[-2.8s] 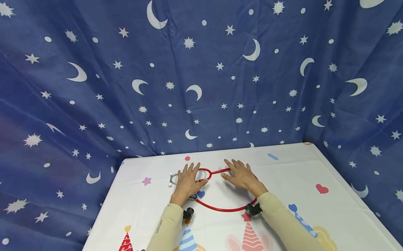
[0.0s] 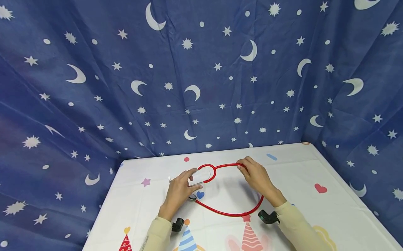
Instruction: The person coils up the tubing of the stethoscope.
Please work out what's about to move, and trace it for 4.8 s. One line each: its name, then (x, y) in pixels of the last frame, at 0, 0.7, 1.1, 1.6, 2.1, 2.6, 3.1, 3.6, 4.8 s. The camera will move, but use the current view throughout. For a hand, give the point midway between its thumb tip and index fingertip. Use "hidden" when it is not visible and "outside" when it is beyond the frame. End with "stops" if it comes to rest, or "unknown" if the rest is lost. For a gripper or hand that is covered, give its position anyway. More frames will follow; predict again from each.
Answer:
red stethoscope: (219, 167) (224, 169) (226, 170) (230, 182) (230, 187) (229, 184) (227, 178) (217, 171) (204, 169)
left hand: (199, 178) (200, 180) (202, 181) (213, 188) (216, 191) (216, 190) (213, 182) (205, 175) (190, 168)
right hand: (236, 166) (246, 163) (249, 159) (232, 166) (225, 171) (222, 174) (223, 177) (222, 184) (227, 196)

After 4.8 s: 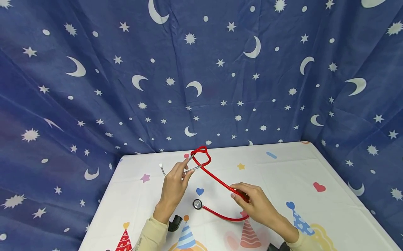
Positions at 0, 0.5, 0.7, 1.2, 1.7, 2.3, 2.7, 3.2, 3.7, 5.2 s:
red stethoscope: (205, 166) (212, 166) (217, 168) (228, 178) (235, 185) (229, 176) (215, 163) (207, 158) (202, 155) (228, 179)
left hand: (191, 165) (199, 167) (204, 170) (216, 179) (222, 187) (216, 180) (204, 169) (197, 165) (191, 162) (216, 181)
right hand: (228, 193) (232, 178) (232, 170) (231, 161) (229, 159) (229, 167) (227, 173) (226, 180) (227, 191) (234, 176)

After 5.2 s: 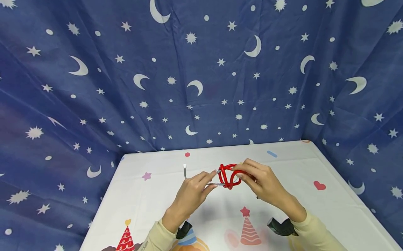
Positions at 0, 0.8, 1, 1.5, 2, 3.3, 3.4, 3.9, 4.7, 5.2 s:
red stethoscope: (228, 176) (234, 187) (236, 189) (238, 192) (234, 184) (213, 164) (213, 164) (215, 166) (217, 167) (221, 169)
left hand: (216, 179) (223, 188) (224, 190) (226, 193) (221, 187) (203, 169) (203, 170) (205, 170) (207, 172) (211, 174)
right hand: (234, 174) (234, 175) (235, 176) (236, 177) (234, 178) (228, 189) (227, 190) (225, 197) (227, 196) (231, 192)

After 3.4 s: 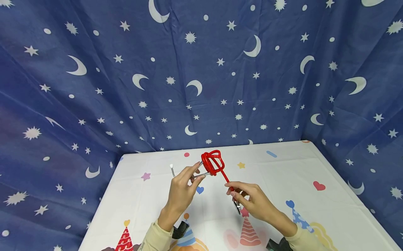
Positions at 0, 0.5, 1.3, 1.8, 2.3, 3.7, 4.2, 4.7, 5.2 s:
red stethoscope: (213, 165) (214, 166) (217, 168) (220, 170) (224, 173) (223, 178) (221, 180) (219, 182) (218, 185)
left hand: (203, 170) (204, 171) (207, 172) (210, 175) (213, 177) (214, 181) (213, 183) (211, 185) (210, 188)
right hand: (227, 191) (224, 197) (227, 197) (231, 193) (233, 186) (230, 174) (227, 176) (226, 179) (225, 182)

